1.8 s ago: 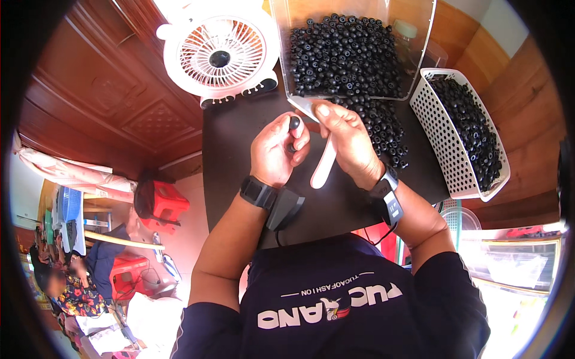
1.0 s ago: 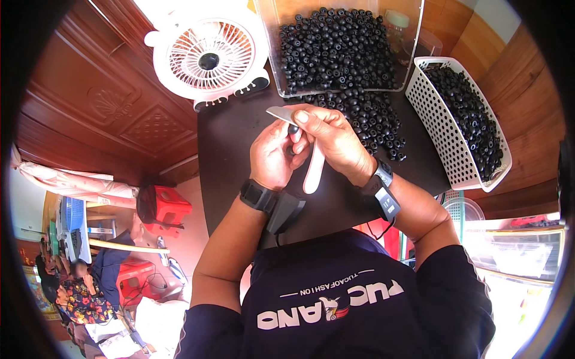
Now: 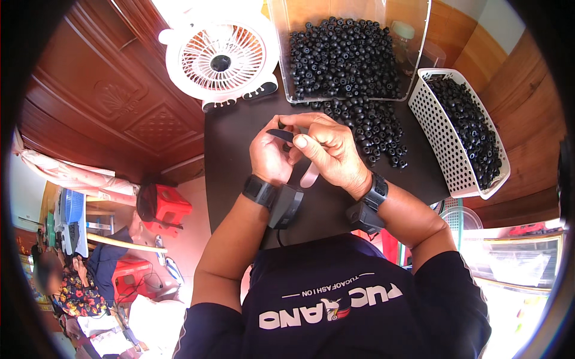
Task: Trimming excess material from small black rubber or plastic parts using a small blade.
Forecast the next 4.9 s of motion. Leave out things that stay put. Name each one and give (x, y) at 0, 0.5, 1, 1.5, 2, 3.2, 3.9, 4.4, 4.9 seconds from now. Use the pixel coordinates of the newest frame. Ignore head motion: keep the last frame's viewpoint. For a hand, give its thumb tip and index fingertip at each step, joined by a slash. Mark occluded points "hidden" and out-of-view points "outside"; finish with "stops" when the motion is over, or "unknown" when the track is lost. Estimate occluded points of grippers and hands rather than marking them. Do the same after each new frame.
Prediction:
small knife with pink handle: (308, 154) (309, 153) (320, 145) (319, 146) (321, 148) (320, 153) (350, 112) (380, 91) (370, 93)
small black round part: (281, 125) (279, 123) (291, 126) (293, 127) (293, 128) (299, 137) (294, 129) (296, 140) hidden
handful of small black parts: (287, 147) (283, 146) (291, 150) (292, 150) (292, 151) (299, 156) (297, 152) (297, 148) hidden
left hand: (272, 115)/(286, 127) (269, 115)/(280, 126) (281, 120)/(291, 137) (283, 120)/(293, 138) (284, 119)/(298, 133) (288, 124)/(297, 141) (288, 120)/(297, 138) (295, 120)/(304, 124) (350, 147)/(340, 137)
right hand: (298, 142)/(314, 154) (297, 143)/(298, 143) (310, 117)/(292, 119) (308, 116)/(291, 119) (309, 117)/(290, 118) (305, 126)/(292, 132) (351, 81)/(332, 86) (390, 67)/(376, 68) (378, 68)/(364, 68)

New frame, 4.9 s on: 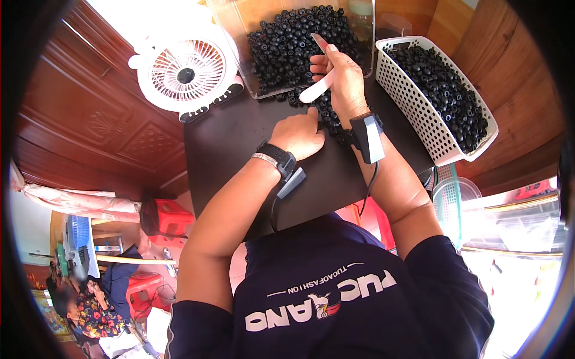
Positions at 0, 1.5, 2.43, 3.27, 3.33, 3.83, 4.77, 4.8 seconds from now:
small knife with pink handle: (329, 74) (287, 125) (276, 138) (283, 131) (283, 132) (285, 133) (271, 143) (272, 142)
small black round part: (320, 126) (261, 116) (247, 115) (260, 120) (260, 120) (264, 121) (247, 120) (247, 120)
left hand: (320, 131)/(310, 123) (254, 112)/(264, 120) (240, 113)/(250, 121) (250, 117)/(260, 129) (250, 117)/(260, 129) (252, 117)/(263, 127) (238, 116)/(249, 122) (238, 116)/(250, 122)
right hand: (331, 48)/(319, 51) (268, 99)/(266, 115) (259, 125)/(260, 131) (265, 106)/(251, 113) (264, 107)/(250, 113) (264, 107)/(254, 116) (254, 137)/(257, 135) (255, 136)/(257, 134)

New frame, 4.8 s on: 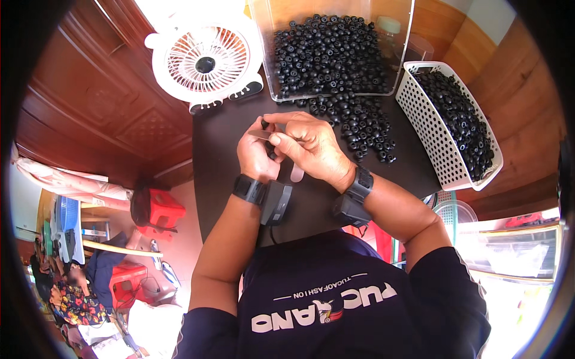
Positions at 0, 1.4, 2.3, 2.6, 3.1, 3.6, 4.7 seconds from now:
small knife with pink handle: (294, 151) (304, 141) (302, 150) (321, 123) (357, 88) (351, 91) (308, 134)
small black round part: (265, 123) (275, 123) (278, 137) (277, 126) hidden hidden hidden
handful of small black parts: (270, 150) (275, 151) (282, 154) (282, 151) (286, 144) hidden hidden
left hand: (256, 117)/(268, 125) (267, 117)/(275, 132) (270, 121)/(281, 134) (270, 118)/(283, 133) (299, 119)/(304, 118) (328, 129)/(319, 128) (280, 116)/(287, 119)
right hand: (277, 143)/(279, 140) (290, 115)/(276, 116) (283, 123)/(270, 125) (311, 90)/(294, 93) (363, 63)/(350, 67) (353, 64)/(347, 79) (294, 108)/(284, 116)

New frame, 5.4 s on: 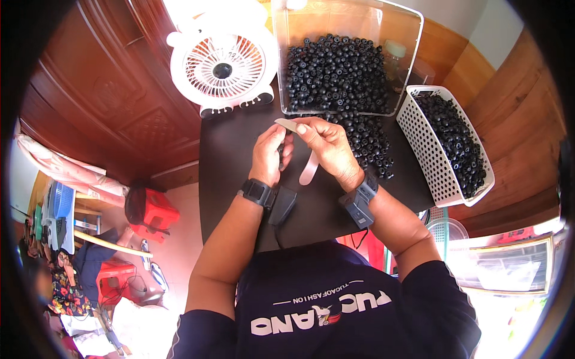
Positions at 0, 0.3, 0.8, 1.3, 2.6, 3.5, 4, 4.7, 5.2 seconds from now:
small knife with pink handle: (312, 151) (303, 158) (309, 159) (311, 154) (312, 159) (301, 163) (302, 154) (319, 121) (329, 100)
small black round part: (288, 131) (281, 128) (278, 127) (290, 135) (294, 141) (281, 135) (341, 105) (433, 68) (472, 126)
handful of small black parts: (280, 153) (275, 156) (274, 152) (282, 159) (289, 162) (280, 162) (269, 155) (413, 80) hidden
left hand: (283, 128)/(292, 135) (273, 124)/(284, 131) (268, 121)/(278, 133) (280, 127)/(289, 144) (285, 132)/(294, 144) (276, 127)/(284, 129) (266, 129)/(277, 136) (433, 58)/(427, 74) (476, 123)/(468, 125)
right hand: (301, 127)/(295, 136) (290, 148)/(301, 154) (295, 144)/(302, 152) (302, 129)/(299, 143) (301, 130)/(292, 144) (288, 155)/(297, 161) (293, 138)/(293, 140) (316, 110)/(319, 114) (347, 105)/(342, 100)

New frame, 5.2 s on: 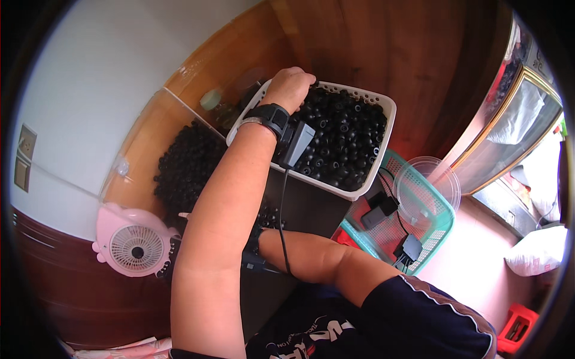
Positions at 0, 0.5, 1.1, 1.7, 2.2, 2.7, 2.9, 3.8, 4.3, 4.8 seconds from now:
small knife with pink handle: (190, 218) (187, 224) (211, 210) (218, 189) (229, 161) (259, 180) (251, 189) (235, 197) (224, 231) (203, 250)
left hand: (313, 76)/(311, 87) (266, 98)/(277, 103) (189, 251)/(194, 253) (208, 224)/(210, 220) (193, 232)/(199, 225) (217, 212)/(218, 206) (226, 215)/(225, 210) (212, 249)/(212, 242) (220, 254)/(216, 245) (211, 251)/(208, 251)
right hand: (203, 207)/(201, 202) (202, 215)/(203, 210) (196, 197)/(204, 208) (205, 174)/(209, 184) (217, 146)/(220, 157) (242, 168)/(255, 177) (233, 177)/(246, 187) (219, 183)/(227, 195) (201, 214)/(212, 226) (182, 243)/(190, 248)

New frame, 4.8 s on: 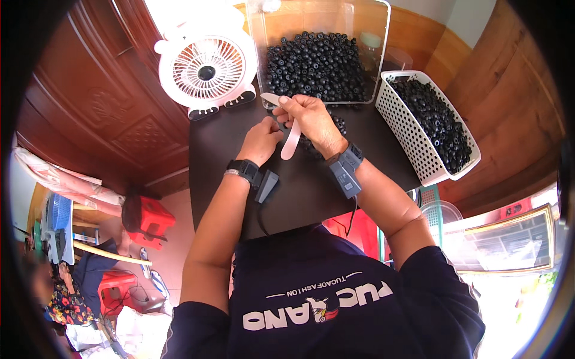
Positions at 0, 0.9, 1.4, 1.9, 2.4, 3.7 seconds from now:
small knife with pink handle: (294, 123) (290, 138) (288, 139) (292, 135) (291, 139) (293, 140)
small black round part: (280, 128) (273, 124) (277, 124) (281, 125) (266, 120) (271, 122)
left hand: (279, 133)/(273, 132) (268, 120)/(275, 119) (269, 124)/(279, 121) (275, 121)/(285, 121) (258, 117)/(271, 124) (261, 117)/(276, 125)
right hand: (284, 100)/(279, 111) (282, 115)/(273, 122) (278, 115)/(275, 129) (285, 109)/(280, 122) (282, 113)/(272, 119) (285, 110)/(276, 127)

